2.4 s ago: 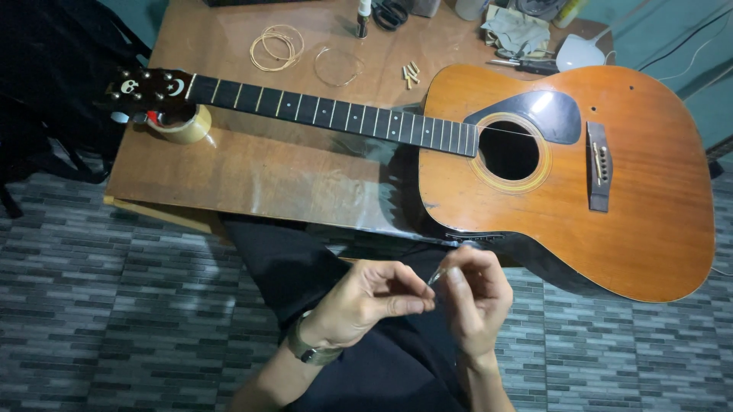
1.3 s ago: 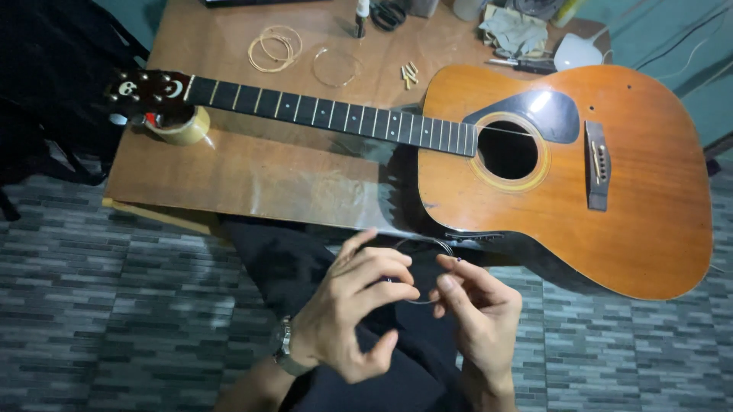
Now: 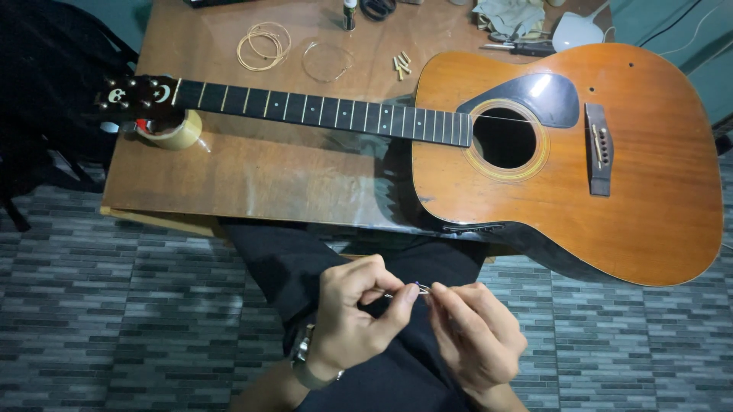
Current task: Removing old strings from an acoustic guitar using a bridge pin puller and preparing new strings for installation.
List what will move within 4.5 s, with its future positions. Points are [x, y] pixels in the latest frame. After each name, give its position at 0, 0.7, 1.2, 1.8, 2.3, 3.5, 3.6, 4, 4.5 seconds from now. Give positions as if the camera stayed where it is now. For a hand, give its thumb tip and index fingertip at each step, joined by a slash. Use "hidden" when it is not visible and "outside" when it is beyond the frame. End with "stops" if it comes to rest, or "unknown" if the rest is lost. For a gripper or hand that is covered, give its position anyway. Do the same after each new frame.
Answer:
thin steel guitar string with purple ball end: [421, 290] [414, 286] [423, 283] [416, 273] [423, 279] [438, 286] [438, 286] [440, 303] [437, 310]
left hand: [417, 285]/[401, 301] [419, 288]/[419, 266] [414, 279]/[420, 274] [407, 276]/[408, 281] [413, 277]/[414, 274] [428, 290]/[432, 288] [427, 289]/[432, 291] [432, 312]/[428, 285] [431, 306]/[424, 297]
right hand: [427, 293]/[437, 287] [437, 292]/[430, 292] [430, 287]/[425, 284] [428, 277]/[431, 270] [433, 283]/[427, 282] [444, 291]/[448, 286] [444, 294]/[447, 288] [455, 302]/[453, 295] [451, 314]/[441, 306]

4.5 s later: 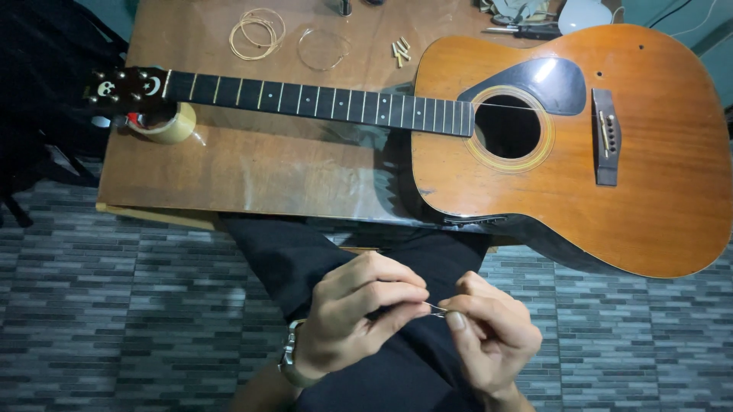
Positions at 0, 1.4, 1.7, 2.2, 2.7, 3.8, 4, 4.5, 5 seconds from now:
thin steel guitar string with purple ball end: [436, 310] [435, 319] [440, 311] [442, 331] [435, 333] [437, 325] [436, 324] [431, 313] [434, 292]
left hand: [430, 306]/[423, 297] [431, 316]/[418, 310] [436, 314]/[426, 314] [433, 329]/[429, 323] [431, 323]/[424, 314] [429, 322]/[428, 316] [427, 323]/[424, 316] [434, 360]/[436, 287] [414, 282]/[423, 301]
right hand: [451, 313]/[441, 304] [428, 315]/[438, 310] [430, 317]/[446, 309] [448, 329]/[450, 324] [439, 323]/[442, 322] [438, 315]/[444, 312] [438, 320]/[440, 319] [439, 308]/[439, 304] [442, 317]/[445, 288]

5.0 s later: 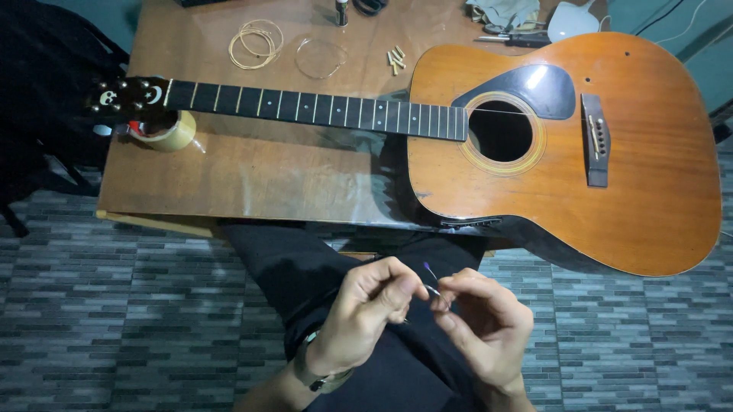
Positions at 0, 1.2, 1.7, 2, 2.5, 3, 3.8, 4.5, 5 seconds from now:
thin steel guitar string with purple ball end: [432, 288] [418, 286] [429, 298] [426, 280] [404, 248] [407, 270] [404, 256] [402, 243] [422, 265]
left hand: [412, 279]/[421, 297] [408, 293]/[402, 285] [413, 301]/[426, 311] [415, 280]/[427, 291] [377, 257]/[388, 267] [396, 246]/[409, 237] [382, 249]/[390, 262] [344, 250]/[370, 237] [281, 213]/[288, 223]
right hand: [440, 313]/[443, 284] [439, 300]/[444, 282] [445, 292]/[436, 297] [459, 279]/[453, 265] [434, 264]/[433, 236] [429, 259]/[416, 237] [447, 278]/[428, 242] [512, 247]/[487, 247] [732, 313]/[727, 319]

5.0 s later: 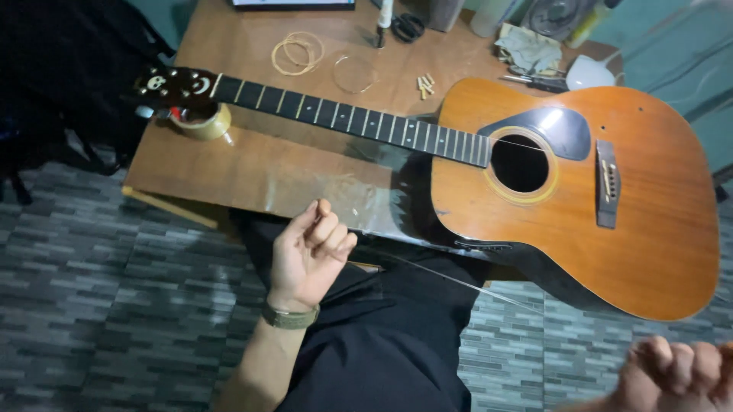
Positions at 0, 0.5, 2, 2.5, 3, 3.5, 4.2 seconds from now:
thin steel guitar string with purple ball end: [441, 275] [432, 282] [434, 283] [451, 294] [448, 298] [444, 291] [443, 289]
left hand: [317, 207]/[325, 216] [359, 231]/[378, 235] [404, 267]/[415, 285] [432, 293]/[443, 307] [423, 299]/[437, 306] [412, 280]/[427, 290] [416, 277]/[428, 289]

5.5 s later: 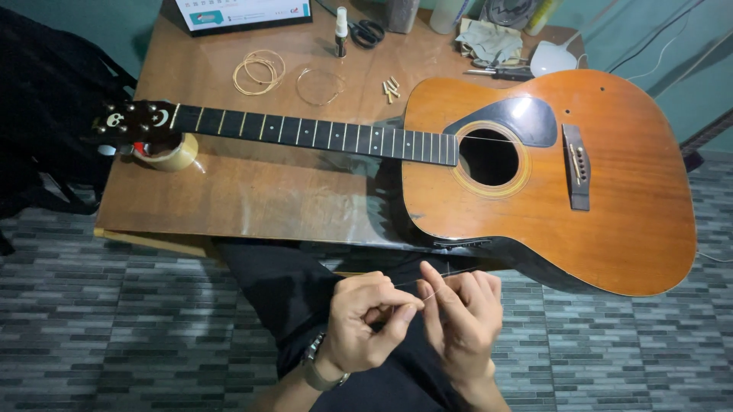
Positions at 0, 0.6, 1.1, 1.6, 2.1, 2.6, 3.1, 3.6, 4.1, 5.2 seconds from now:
thin steel guitar string with purple ball end: [415, 286] [417, 288] [415, 293] [418, 274] [405, 269] [398, 269] [399, 250] [407, 253] [404, 273] [400, 264]
left hand: [412, 304]/[417, 310] [410, 293]/[410, 297] [391, 283]/[397, 294] [403, 283]/[410, 289] [386, 269]/[396, 268] [386, 259]/[389, 248] [394, 266]/[380, 231] [377, 256]/[396, 243] [387, 261]/[403, 272] [375, 256]/[388, 260]
right hand: [424, 286]/[422, 266] [421, 294]/[417, 278] [431, 314]/[425, 309] [417, 285]/[433, 249] [409, 292]/[403, 275] [405, 285]/[405, 280] [427, 261]/[421, 254] [431, 256]/[424, 250] [420, 257]/[413, 252] [429, 254]/[424, 262]

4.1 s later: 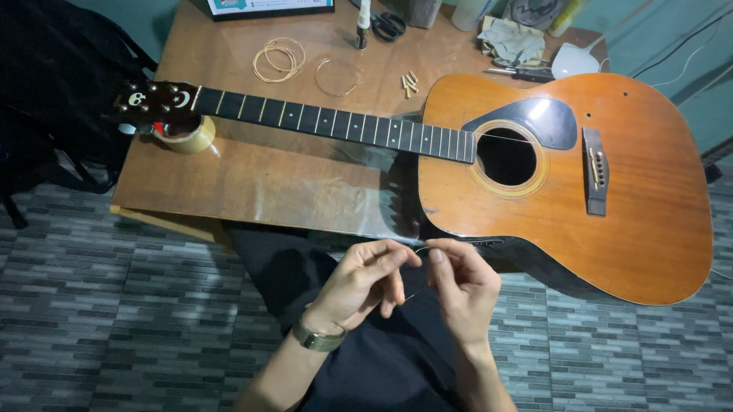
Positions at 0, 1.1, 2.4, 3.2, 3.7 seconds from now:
thin steel guitar string with purple ball end: [419, 265] [415, 256] [396, 268] [341, 282] [330, 298]
left hand: [403, 252]/[418, 265] [391, 247]/[403, 251] [346, 263]/[350, 272] [302, 245]/[316, 238] outside
right hand: [436, 250]/[429, 245] [445, 248]/[439, 256] [443, 270]/[440, 265] [367, 318]/[354, 305] [524, 313]/[512, 306]

